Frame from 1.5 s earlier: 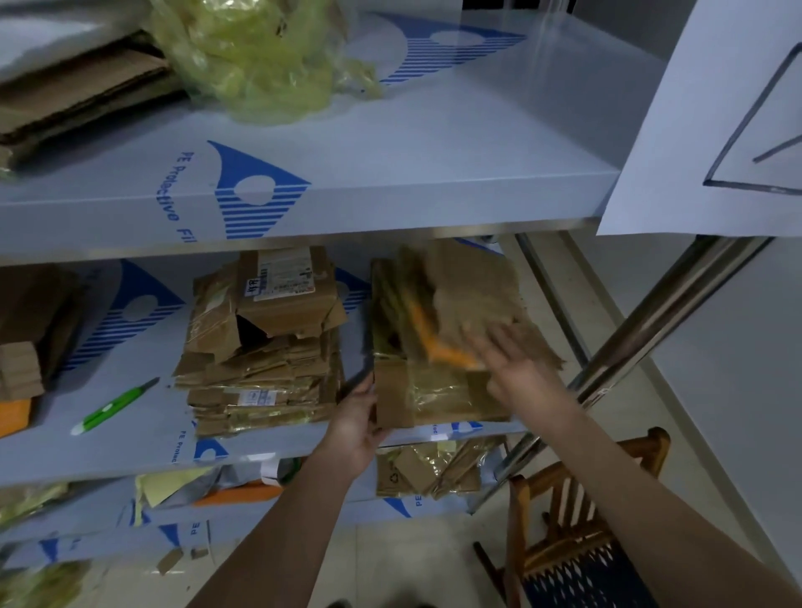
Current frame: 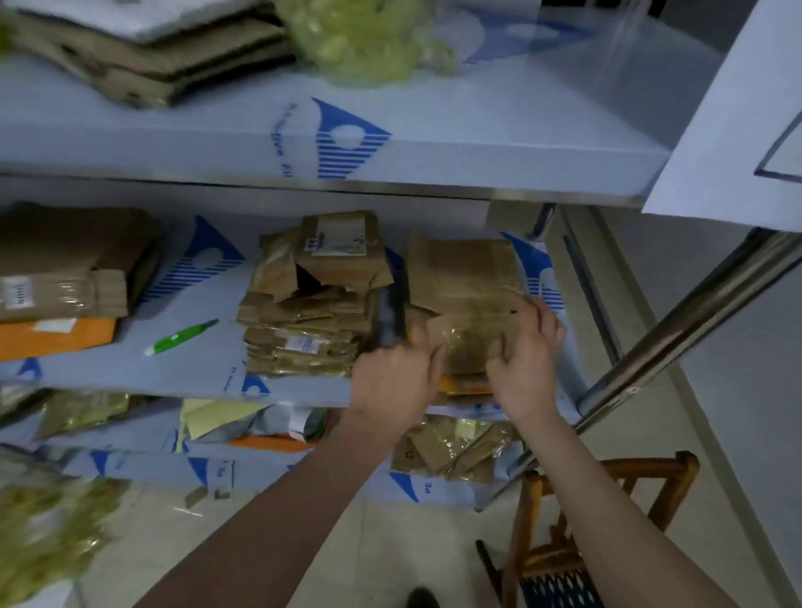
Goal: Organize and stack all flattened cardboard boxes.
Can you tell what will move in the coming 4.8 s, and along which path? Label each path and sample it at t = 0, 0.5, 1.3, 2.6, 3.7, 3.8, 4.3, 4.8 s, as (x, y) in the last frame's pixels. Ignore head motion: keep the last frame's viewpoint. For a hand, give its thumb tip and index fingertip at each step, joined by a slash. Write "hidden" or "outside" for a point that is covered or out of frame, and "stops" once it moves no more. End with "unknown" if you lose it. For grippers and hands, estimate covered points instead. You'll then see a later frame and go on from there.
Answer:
flattened brown and orange boxes: (466, 307) (440, 303) (440, 303) (440, 303) (440, 303) (440, 303) (440, 303) hidden
flattened brown and orange boxes with 3004 label: (69, 270) (69, 270) (84, 272) (74, 263) (500, 517) (512, 525) (528, 444) (500, 324)
left hand: (438, 340)/(418, 323) outside outside outside (370, 539)/(381, 541) (377, 481)/(385, 484) (388, 325)/(398, 325) (376, 327)/(385, 326)
right hand: (504, 339)/(513, 298) (112, 370)/(94, 369) (73, 267)/(138, 255) outside/(68, 285) outside outside (537, 572)/(607, 556) (517, 393)/(572, 386)

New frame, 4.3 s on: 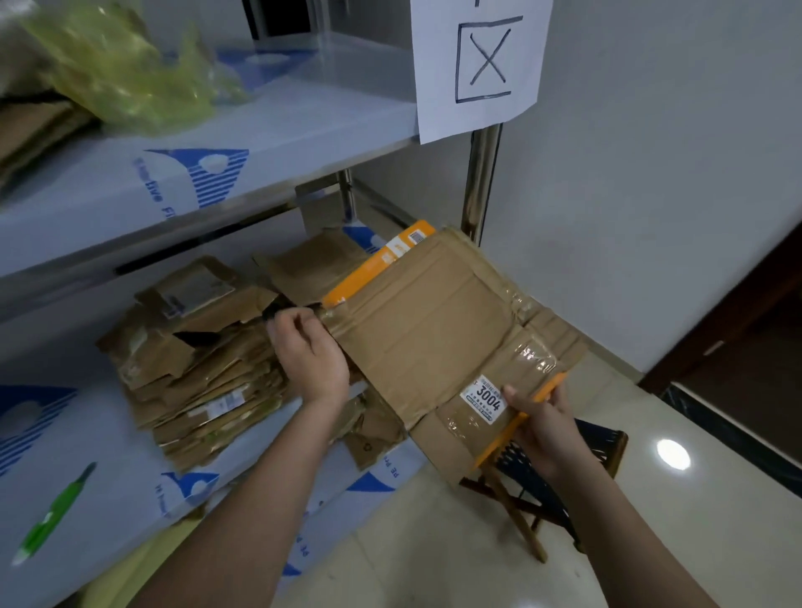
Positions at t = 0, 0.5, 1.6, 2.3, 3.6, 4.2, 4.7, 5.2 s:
flattened brown and orange boxes with 3004 label: (445, 338) (376, 277) (346, 275) (346, 271) (349, 268) stops
stack of small flattened cardboard boxes: (194, 361) (194, 361) (194, 361) (194, 361) (194, 361) (211, 353) (221, 351) (219, 354)
left hand: (306, 317)/(311, 316) (287, 341)/(291, 339) (393, 350)/(354, 286) (362, 303)/(344, 283) (346, 281)/(329, 267) (193, 359)/(139, 342) (202, 366)/(158, 352) (204, 369)/(154, 359)
right hand: (499, 395)/(522, 359) (419, 309)/(444, 286) (387, 293)/(393, 257) (376, 281)/(371, 264) (370, 268)/(377, 265) (228, 339)/(240, 320) (241, 326)/(250, 298) (247, 332)/(251, 304)

